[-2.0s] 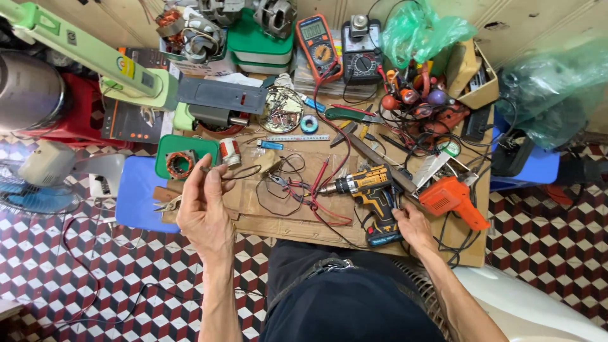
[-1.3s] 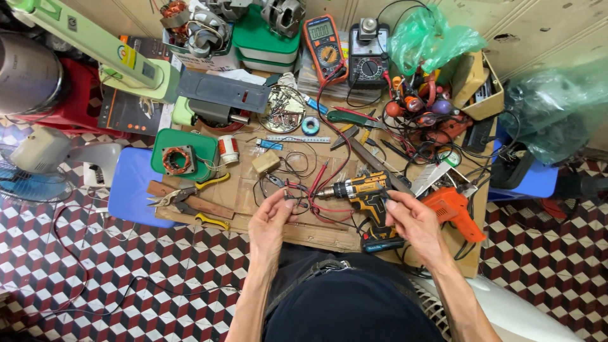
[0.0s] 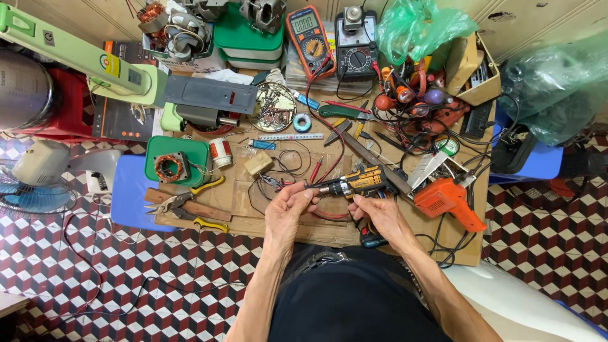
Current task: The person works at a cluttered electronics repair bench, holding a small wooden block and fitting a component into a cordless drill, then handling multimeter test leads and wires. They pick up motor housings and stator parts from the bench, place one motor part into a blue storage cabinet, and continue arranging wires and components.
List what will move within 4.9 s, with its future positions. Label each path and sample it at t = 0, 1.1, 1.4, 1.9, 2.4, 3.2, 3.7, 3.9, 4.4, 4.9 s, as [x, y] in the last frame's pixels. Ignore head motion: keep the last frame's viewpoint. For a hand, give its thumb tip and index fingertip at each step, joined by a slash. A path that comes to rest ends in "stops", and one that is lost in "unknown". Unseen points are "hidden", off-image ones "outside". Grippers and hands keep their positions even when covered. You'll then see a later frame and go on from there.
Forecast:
green utility knife: [343, 112] [343, 112] [343, 112] [343, 112] [343, 112] [343, 112] [343, 112] [343, 112] [341, 112] [305, 182]
thin black cable with plug: [325, 192] [321, 196] [270, 183] [288, 183] [229, 193] [226, 163] [242, 152] [244, 150] [244, 141] [249, 143]
left hand: [307, 192]/[307, 183] [307, 198]/[306, 189] [197, 165]/[185, 156] [272, 184]/[268, 174] [224, 202]/[229, 194] [217, 167]/[224, 161] [237, 157]/[243, 154] [239, 155]/[244, 153] [240, 147]/[246, 144] [241, 149]/[250, 146]
right hand: [358, 197]/[357, 219] [345, 208]/[341, 211] [370, 207]/[363, 209] [402, 201]/[399, 197] [286, 144]/[286, 139] [294, 213]/[297, 207] [320, 150]/[324, 145] [337, 108]/[333, 114] [334, 108]/[333, 111] [313, 153]/[301, 148]

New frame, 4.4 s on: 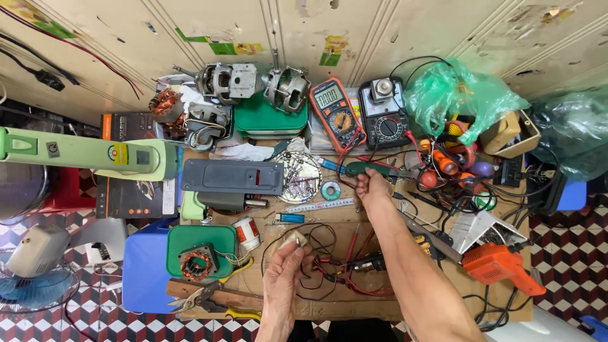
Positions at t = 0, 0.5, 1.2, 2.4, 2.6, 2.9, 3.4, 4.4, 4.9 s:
green utility knife: [374, 170] [384, 295] outside outside outside stops
thin black cable with plug: [298, 241] [319, 262] [346, 318] [354, 320] [355, 318] [356, 319] [357, 318] [357, 313] [358, 312]
left hand: [298, 252]/[299, 243] [314, 274]/[319, 261] [341, 328]/[346, 313] [347, 326]/[352, 315] [347, 323]/[350, 312] [351, 325]/[353, 313] [350, 325]/[351, 310] [350, 319]/[357, 309] [351, 317]/[356, 306]
right hand: [368, 170]/[367, 172] [397, 269]/[378, 259] outside/[352, 305] outside/[354, 307] [369, 338]/[355, 309] [365, 340]/[356, 309] [364, 340]/[356, 306] [370, 333]/[357, 305] [370, 333]/[356, 304]

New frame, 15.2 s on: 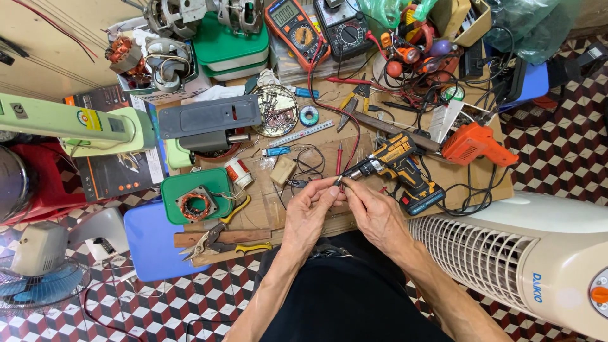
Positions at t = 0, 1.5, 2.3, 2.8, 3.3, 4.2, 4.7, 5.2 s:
green utility knife: hidden hidden hidden hidden [366, 204] [365, 222] stops
right hand: [350, 196]/[345, 178] [350, 195]/[344, 178] [347, 194]/[343, 180] [346, 197]/[342, 180] [355, 176]/[343, 172] [345, 192]/[332, 179] stops

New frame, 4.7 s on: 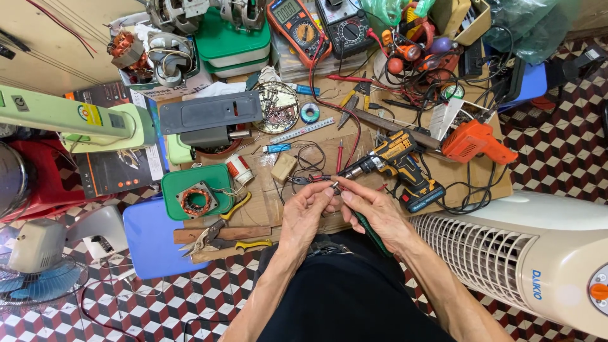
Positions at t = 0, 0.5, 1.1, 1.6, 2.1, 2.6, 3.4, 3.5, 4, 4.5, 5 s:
green utility knife: [365, 224] [367, 224] [368, 216] [366, 136] [366, 136] [366, 136] [366, 136] [366, 136] [366, 136] [366, 136] hidden
thin black cable with plug: [335, 187] [336, 188] [337, 185] [302, 163] stops
copper-wound stator: [124, 48] [124, 48] [124, 48] [124, 48] [124, 48] [124, 48] [136, 56] [135, 57] [130, 57] [168, 39] [207, 39]
silver motor housing with shaft: [178, 10] [178, 10] [178, 10] [178, 10] [178, 10] [178, 10] [177, 16] [181, 18] [175, 12] [270, 38] [303, 89]
left hand: [330, 192]/[333, 185] [330, 193]/[334, 187] [322, 190]/[326, 186] [285, 173]/[286, 169] [227, 176]/[225, 161] [132, 133]/[125, 124] [134, 59]/[113, 51] [133, 58]/[112, 50] [126, 56]/[104, 48] [159, 47]/[133, 28] [213, 45]/[192, 31]
right hand: [346, 193]/[334, 182] [348, 192]/[332, 183] [341, 187]/[327, 182] [316, 166]/[311, 166] [315, 169]/[307, 150] [260, 136]/[259, 130] [182, 30]/outside [184, 27]/outside [163, 19]/outside [264, 49]/[283, 25] [308, 105]/[322, 79]

